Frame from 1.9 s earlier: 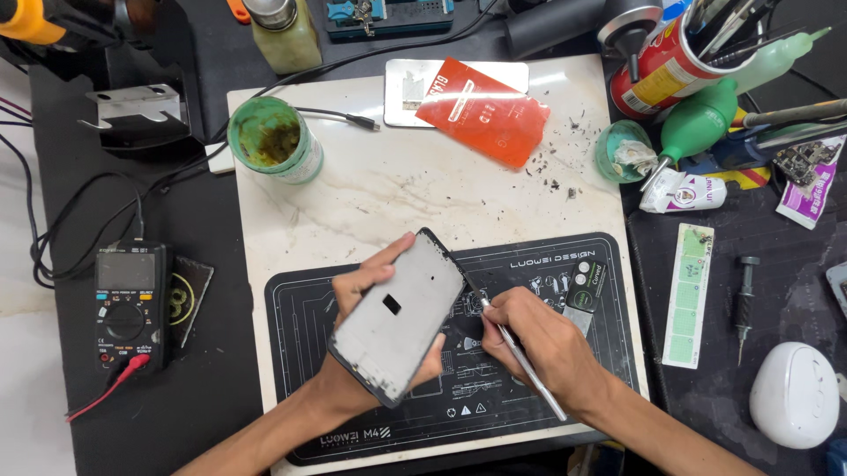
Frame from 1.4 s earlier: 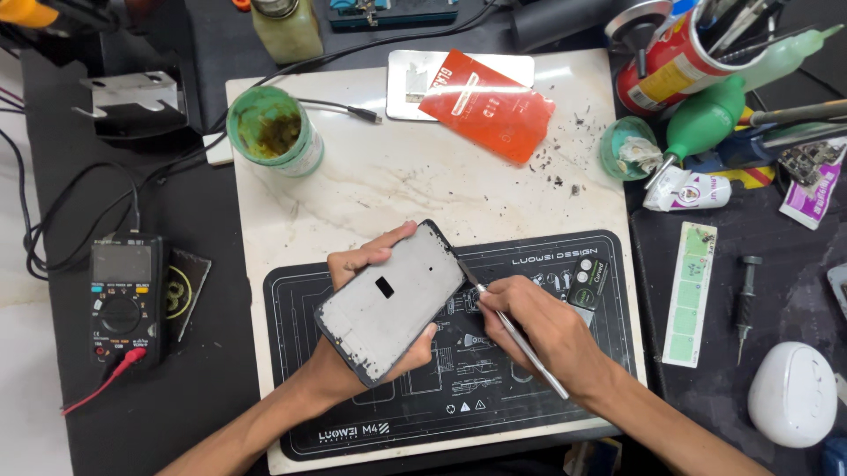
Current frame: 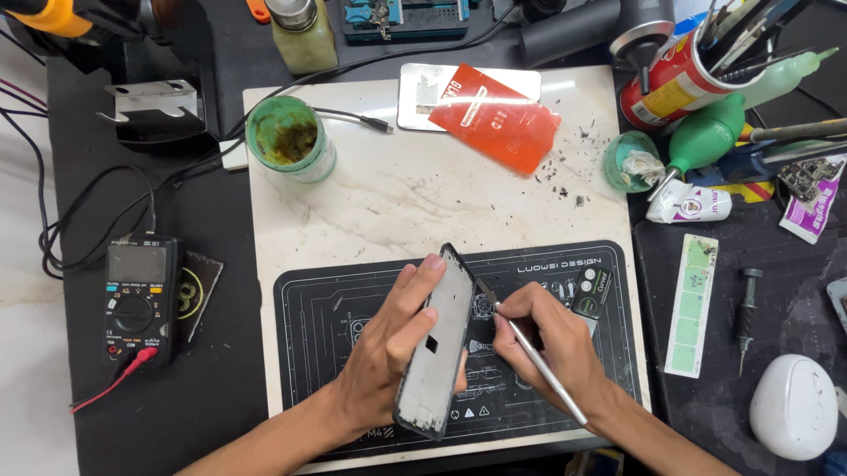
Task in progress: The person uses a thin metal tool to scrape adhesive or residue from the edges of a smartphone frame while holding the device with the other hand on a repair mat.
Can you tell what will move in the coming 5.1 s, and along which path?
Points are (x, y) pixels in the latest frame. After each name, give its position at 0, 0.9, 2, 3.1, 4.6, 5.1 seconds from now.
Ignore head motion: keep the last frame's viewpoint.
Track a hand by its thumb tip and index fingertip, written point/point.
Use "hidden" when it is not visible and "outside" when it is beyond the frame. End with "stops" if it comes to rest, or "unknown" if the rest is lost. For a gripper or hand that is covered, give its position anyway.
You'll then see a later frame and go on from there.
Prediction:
smartphone frame with gray plate: (437, 342) (399, 301) (395, 300) (435, 337) (405, 310) (405, 304)
left hand: (474, 371)/(438, 318) (435, 332)/(398, 260) (431, 332)/(397, 256) (467, 357)/(434, 307) (445, 343)/(404, 264) (442, 337)/(406, 258)

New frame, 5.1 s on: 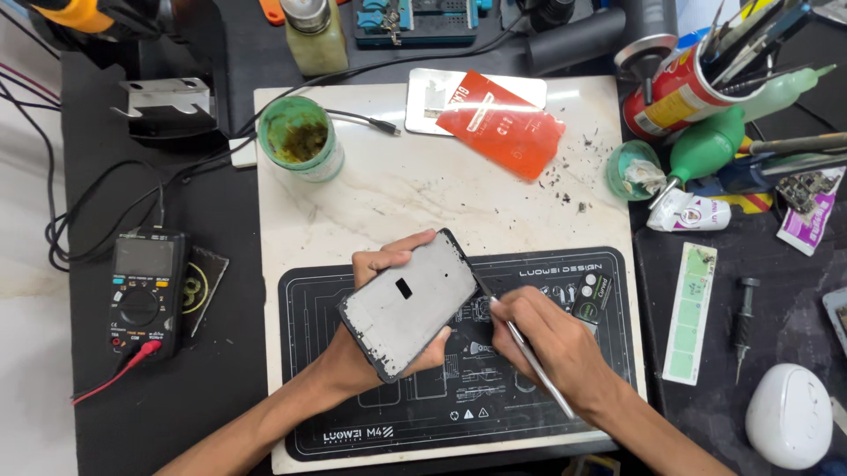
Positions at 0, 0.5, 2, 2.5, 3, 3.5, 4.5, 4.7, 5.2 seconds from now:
smartphone frame with gray plate: (409, 304) (410, 308) (412, 311) (414, 310) (414, 314) (443, 343) (453, 291) (452, 285) (453, 275)
thin silver scraping knife: (527, 352) (529, 353) (527, 343) (522, 338) (524, 336) (547, 274) (615, 234) (612, 239) (733, 257)
left hand: (445, 338)/(411, 258) (443, 342)/(412, 262) (442, 342)/(415, 262) (446, 343)/(415, 266) (445, 349)/(418, 266) (478, 380)/(455, 317) (491, 327)/(447, 223) (488, 319)/(434, 237) (489, 306)/(440, 229)
right hand: (496, 329)/(500, 306) (495, 325)/(501, 309) (491, 324)/(495, 303) (486, 322)/(494, 301) (492, 311)/(498, 289) (496, 270)/(493, 262) (579, 198)/(593, 226) (567, 205)/(595, 235) (697, 169)/(657, 192)

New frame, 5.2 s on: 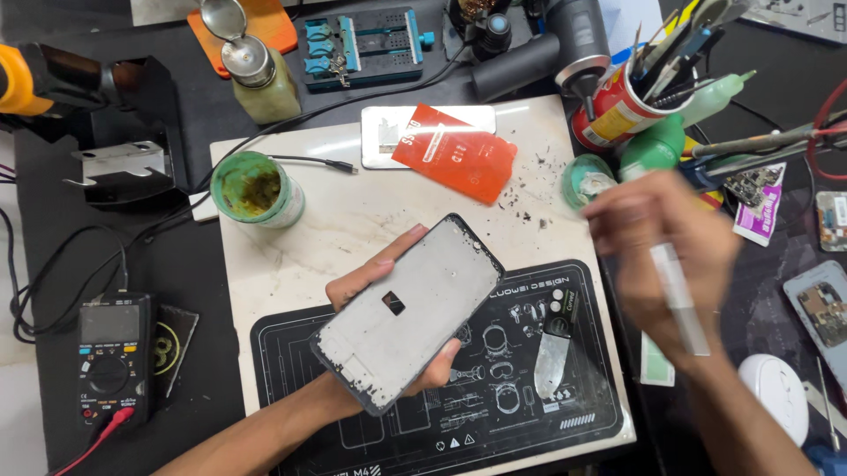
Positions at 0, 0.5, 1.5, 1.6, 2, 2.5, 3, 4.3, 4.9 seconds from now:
smartphone frame with gray plate: (408, 313) (411, 310) (441, 331) (451, 338) (471, 353) (460, 341) (435, 323) (419, 305) (419, 304)
thin silver scraping knife: (670, 275) (793, 189) (581, 348) (568, 356) (552, 362) (535, 364) (537, 361) (534, 356) (533, 353)
left hand: (448, 339)/(389, 270) (452, 333)/(396, 270) (472, 362)/(440, 292) (487, 366)/(453, 306) (491, 364)/(477, 339) (494, 365)/(463, 316) (473, 357)/(435, 281) (457, 333)/(421, 256) (456, 334)/(422, 255)
right hand: (625, 193)/(597, 213) (826, 124)/(705, 162) (540, 320)/(548, 308) (532, 328)/(538, 320) (515, 332)/(524, 328) (503, 336)/(518, 321) (503, 332)/(516, 318) (503, 330)/(512, 315) (497, 322)/(508, 309)

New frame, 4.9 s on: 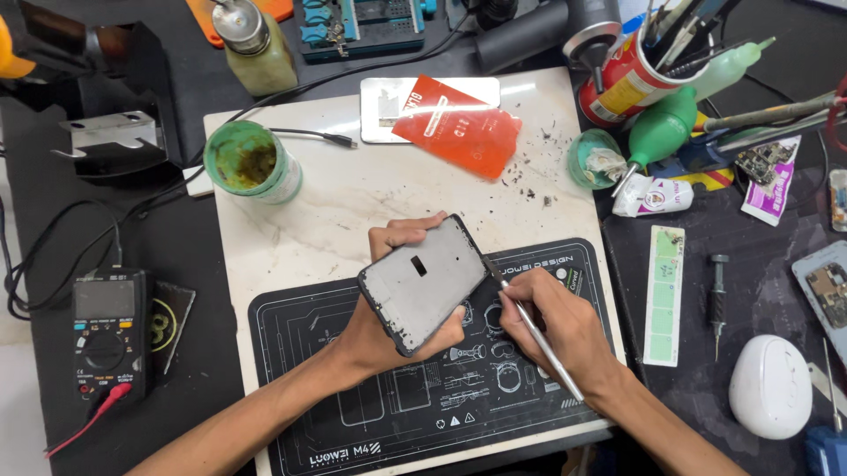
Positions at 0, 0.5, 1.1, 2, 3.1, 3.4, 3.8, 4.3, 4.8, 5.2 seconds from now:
smartphone frame with gray plate: (422, 283) (422, 284) (419, 278) (420, 275) (445, 316) (439, 322) (440, 324) (438, 325) (443, 332) (444, 336)
thin silver scraping knife: (536, 333) (538, 333) (533, 321) (533, 318) (576, 354) (547, 349) (547, 345) (547, 345) (551, 333) (555, 353)
left hand: (459, 313)/(425, 233) (461, 313)/(424, 233) (455, 308)/(418, 228) (453, 306)/(421, 228) (480, 355)/(447, 271) (472, 359)/(439, 278) (470, 360)/(439, 279) (470, 360)/(437, 280) (476, 371)/(444, 288) (474, 372)/(444, 287)
right hand: (500, 303)/(511, 289) (499, 303)/(510, 289) (499, 300)/(506, 282) (499, 294)/(509, 280) (538, 326)/(550, 309) (515, 332)/(526, 313) (516, 327)/(526, 311) (515, 326)/(526, 312) (521, 315)/(530, 302) (521, 330)/(536, 318)

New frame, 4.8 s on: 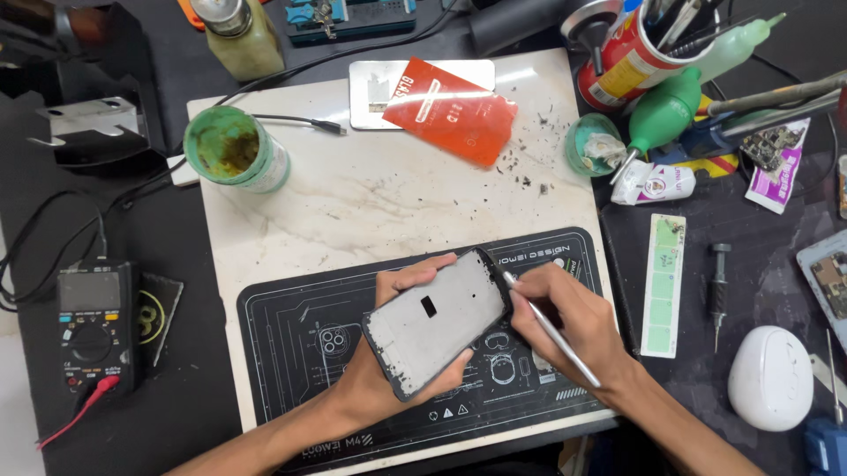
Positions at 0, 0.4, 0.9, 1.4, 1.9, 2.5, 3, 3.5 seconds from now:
thin silver scraping knife: (547, 324) (550, 344) (554, 344) (540, 337) (544, 342) (541, 339) (545, 342) (537, 331)
right hand: (515, 306)/(525, 292) (516, 320)/(531, 309) (517, 320)/(532, 308) (509, 317)/(521, 304) (511, 322)/(528, 313) (507, 318)/(522, 307) (510, 319)/(525, 308) (506, 311)/(518, 300)

